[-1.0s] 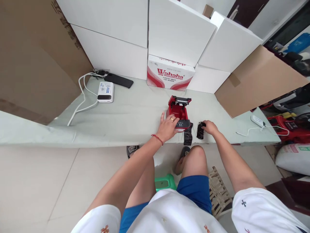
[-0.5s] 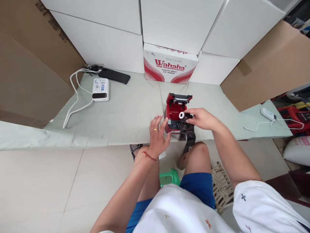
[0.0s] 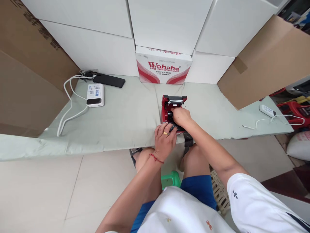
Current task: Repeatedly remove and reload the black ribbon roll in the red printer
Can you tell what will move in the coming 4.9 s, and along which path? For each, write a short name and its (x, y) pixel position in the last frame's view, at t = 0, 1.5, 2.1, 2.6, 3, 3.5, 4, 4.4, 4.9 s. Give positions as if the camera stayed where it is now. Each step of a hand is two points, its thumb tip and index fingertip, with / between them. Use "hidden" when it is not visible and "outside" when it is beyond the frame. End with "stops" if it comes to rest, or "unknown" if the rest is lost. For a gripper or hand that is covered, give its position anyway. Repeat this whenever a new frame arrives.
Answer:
black ribbon roll: hidden hidden hidden (172, 116) (171, 116) (200, 125) (194, 117) stops
black ribbon roll: (188, 138) (188, 138) (188, 138) (188, 138) (188, 138) (188, 138) (196, 129) (171, 116) (171, 114)
left hand: (174, 133)/(178, 128) (172, 134)/(177, 129) (164, 124)/(154, 108) (165, 121)/(156, 110) (166, 123)/(159, 113) stops

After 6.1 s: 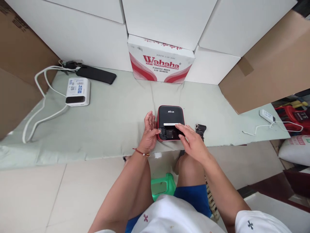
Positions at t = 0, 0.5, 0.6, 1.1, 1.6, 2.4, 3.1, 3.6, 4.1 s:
black ribbon roll: (201, 129) (201, 129) (201, 129) (201, 129) (199, 131) (172, 119) (170, 121) (173, 125) hidden
black ribbon roll: hidden (168, 119) (167, 120) (195, 122) (179, 143) stops
left hand: (161, 129)/(151, 113) (162, 129)/(154, 116) (162, 129)/(154, 116) (162, 129)/(156, 116) (162, 129)/(158, 117) (163, 129)/(159, 117) (164, 129)/(160, 117) (160, 127)/(157, 115) (160, 128)/(158, 115)
right hand: (181, 134)/(174, 125) (169, 119)/(169, 117) (166, 121)/(169, 117) (197, 123)/(195, 123) (197, 127)/(199, 124) (175, 123)/(170, 117) (174, 122)/(169, 118) (180, 115)/(177, 112) (186, 132)/(174, 125)

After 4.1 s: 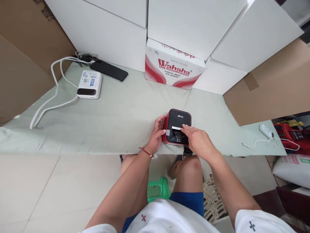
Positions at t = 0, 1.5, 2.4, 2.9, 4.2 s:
black ribbon roll: (187, 151) (187, 151) (197, 137) (177, 124) hidden
right hand: (191, 137)/(179, 129) (209, 134)/(209, 130) (199, 138)/(194, 134) (182, 125)/(179, 123) (189, 131)/(181, 126)

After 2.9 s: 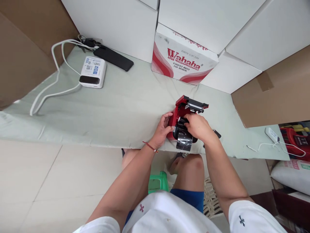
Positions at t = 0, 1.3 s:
right hand: (187, 124)/(184, 121) (195, 130)/(187, 124)

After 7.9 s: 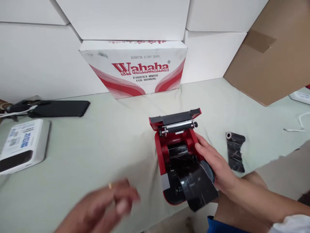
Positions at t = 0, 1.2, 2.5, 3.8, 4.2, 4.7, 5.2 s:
black ribbon roll: (178, 151) (178, 151) (178, 151) (170, 149) (175, 149) stops
left hand: (115, 195)/(123, 193) (127, 170)/(159, 156) (158, 172)/(149, 141) (149, 172)/(154, 157) (154, 179)/(160, 160) (174, 193)/(169, 176) (174, 194)/(168, 175)
right hand: (195, 141)/(186, 129) (208, 159)/(181, 158) (200, 164)/(194, 171) (181, 148)/(175, 146) (186, 148)/(177, 144) (183, 143)/(180, 142) (182, 149)/(173, 141)

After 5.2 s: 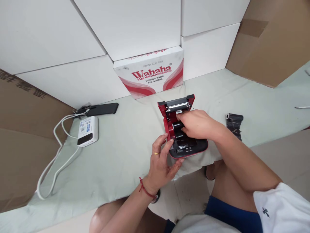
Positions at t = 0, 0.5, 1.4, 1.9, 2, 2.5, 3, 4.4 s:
black ribbon roll: (234, 124) (234, 124) (251, 128) (181, 131) (181, 128) (180, 131) stops
black ribbon roll: (179, 128) (207, 113) (213, 145) stops
left hand: (181, 157)/(173, 139) (180, 157)/(173, 140) (179, 156)/(172, 140) (176, 162)/(170, 150) (180, 161)/(176, 149) (185, 159)/(192, 154) (188, 165)/(197, 163) (171, 141)/(162, 120)
right hand: (185, 127)/(178, 123) (205, 113)/(204, 111) (250, 133)/(236, 132) (181, 132)/(175, 130) (182, 130)/(179, 128) (185, 104)/(180, 107) (190, 120)/(187, 126) unknown

